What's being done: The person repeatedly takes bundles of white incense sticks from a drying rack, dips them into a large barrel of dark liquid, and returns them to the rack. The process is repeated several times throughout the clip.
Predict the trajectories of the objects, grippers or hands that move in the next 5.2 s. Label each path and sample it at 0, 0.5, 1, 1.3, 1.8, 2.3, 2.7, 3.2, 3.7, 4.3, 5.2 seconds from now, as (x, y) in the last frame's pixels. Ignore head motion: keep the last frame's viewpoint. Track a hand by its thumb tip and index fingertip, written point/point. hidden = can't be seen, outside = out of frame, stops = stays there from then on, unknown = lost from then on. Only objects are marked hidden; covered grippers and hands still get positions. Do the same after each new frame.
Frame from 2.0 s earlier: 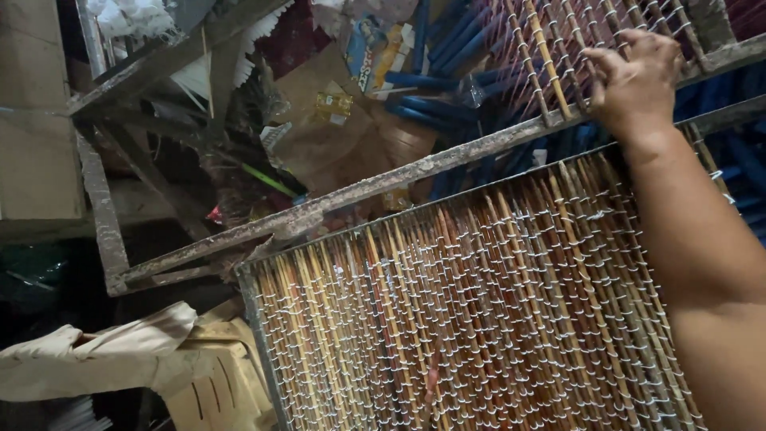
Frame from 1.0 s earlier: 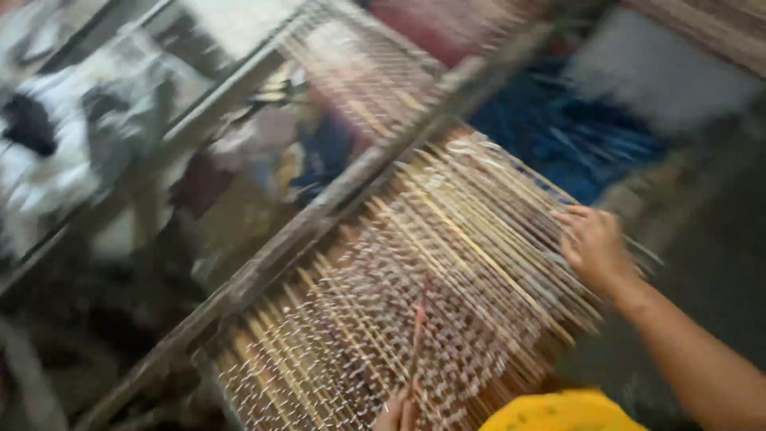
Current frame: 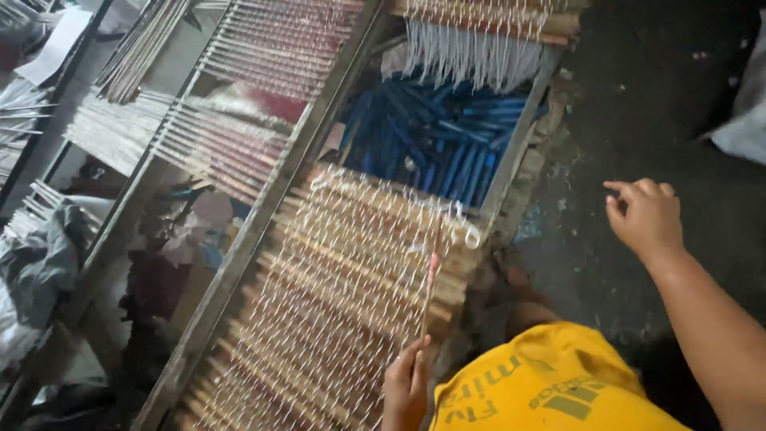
three wooden rods with hanging strings: (479, 29) outside outside outside outside outside outside (598, 111) outside hidden hidden
wooden stick with red wax-coated tip: (431, 281) (451, 196) (452, 191) (453, 183) (453, 190) (439, 204) (400, 230) (460, 201) outside outside outside
left hand: (421, 355)/(426, 339) (462, 247)/(462, 236) (466, 234)/(465, 230) (465, 225)/(466, 221) (469, 231)/(467, 227) (456, 247)/(452, 246) (411, 296)/(417, 278) (467, 282)/(489, 262) (743, 405)/outside outside outside
right hand: (612, 196)/(604, 186) (565, 46)/(562, 42) (551, 60)/(553, 65) (553, 51)/(556, 52) (510, 63)/(517, 66) (508, 66)/(513, 66) (546, 45)/(557, 27) (737, 160)/(746, 144) outside outside outside

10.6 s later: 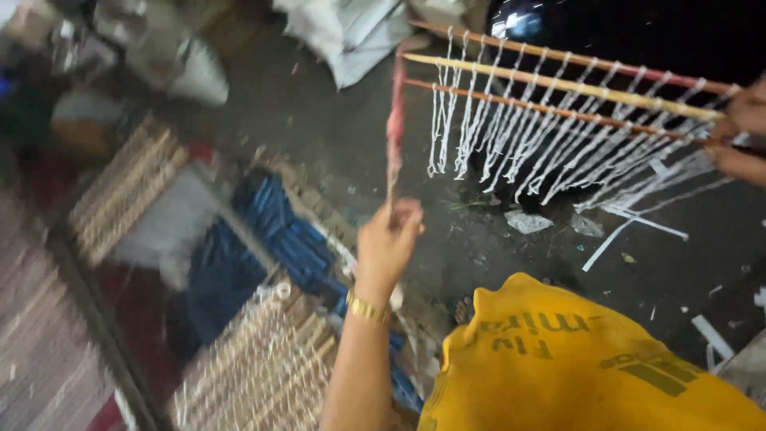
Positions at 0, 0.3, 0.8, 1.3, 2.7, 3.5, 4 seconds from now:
three wooden rods with hanging strings: (563, 96) (626, 18) outside (580, 52) (599, 8) (597, 15) (595, 22)
wooden stick with red wax-coated tip: (395, 134) (399, 195) (463, 216) (471, 249) (466, 246) stops
left hand: (416, 217)/(418, 210) (422, 252)/(427, 266) (467, 262)/(471, 267) (481, 290)/(488, 303) (482, 288)/(489, 289) (479, 285)/(486, 293) (482, 291)/(492, 293)
right hand: (713, 150)/(710, 140) (744, 55)/(748, 49) (703, 52)/(697, 51) (639, 115)/(641, 115) (672, 61)/(674, 57) (664, 65)/(666, 61) (657, 74)/(659, 69)

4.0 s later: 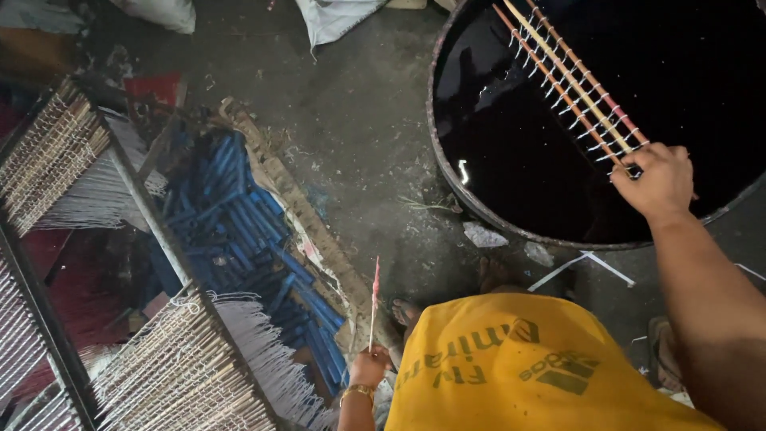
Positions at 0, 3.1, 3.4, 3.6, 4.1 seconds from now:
three wooden rods with hanging strings: (571, 84) hidden outside outside outside
wooden stick with red wax-coated tip: (375, 302) (536, 176) (571, 170) (667, 112) (686, 72)
left hand: (380, 355)/(390, 357) (486, 223)/(479, 226) (465, 266)/(465, 247) (503, 238)/(506, 202) (516, 199)/(520, 190)

